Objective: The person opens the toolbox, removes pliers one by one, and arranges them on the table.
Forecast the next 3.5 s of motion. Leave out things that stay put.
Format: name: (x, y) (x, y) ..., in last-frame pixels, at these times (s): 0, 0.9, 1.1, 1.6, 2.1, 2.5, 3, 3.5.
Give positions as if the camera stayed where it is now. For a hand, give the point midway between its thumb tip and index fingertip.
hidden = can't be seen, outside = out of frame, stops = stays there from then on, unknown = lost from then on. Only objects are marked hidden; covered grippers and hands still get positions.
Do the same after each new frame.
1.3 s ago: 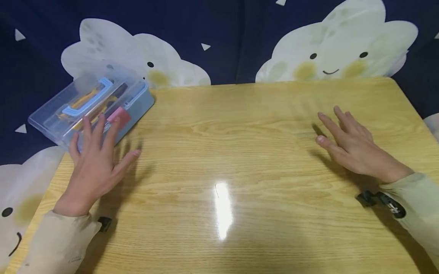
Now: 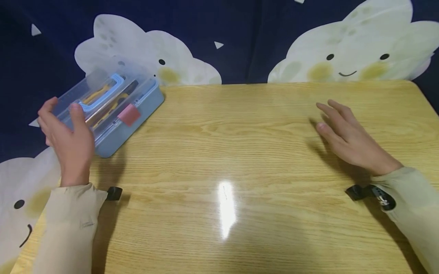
left hand: (68, 101) (56, 112) (58, 114) (61, 114) (60, 114) (63, 118) (60, 123) (55, 122)
right hand: (321, 115) (295, 103) (292, 103) (289, 104) (285, 108) (282, 113) (279, 116) (281, 112)

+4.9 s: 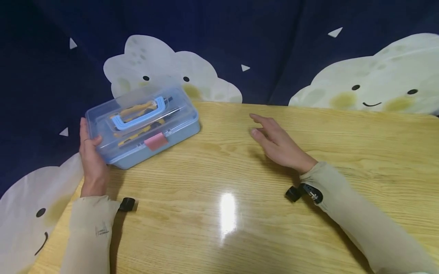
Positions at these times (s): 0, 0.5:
blue toolbox with clear lid: (143, 124) (151, 127)
right hand: (253, 122) (230, 113)

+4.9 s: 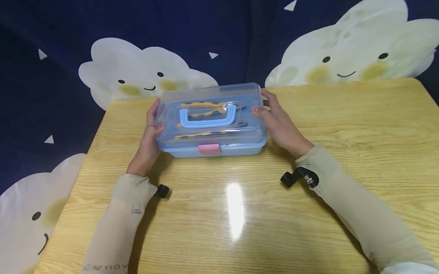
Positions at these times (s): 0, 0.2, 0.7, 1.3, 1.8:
blue toolbox with clear lid: hidden (217, 121) (237, 120) (254, 121) (257, 120)

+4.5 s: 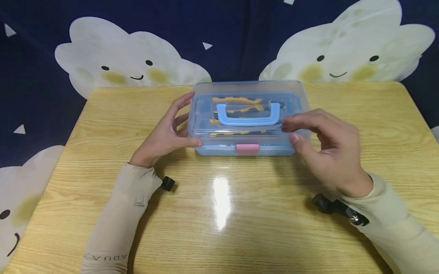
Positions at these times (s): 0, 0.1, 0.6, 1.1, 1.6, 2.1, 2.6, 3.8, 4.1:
right hand: (291, 126) (282, 135) (257, 157) (247, 163) (247, 162) (250, 158) stops

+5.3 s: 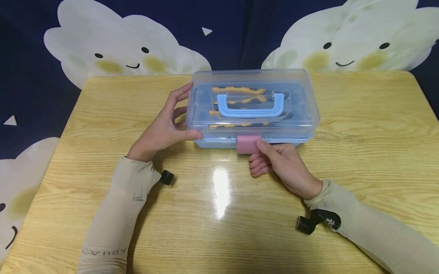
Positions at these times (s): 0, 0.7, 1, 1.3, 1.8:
right hand: (255, 151) (251, 160) (250, 163) (248, 165) (252, 169)

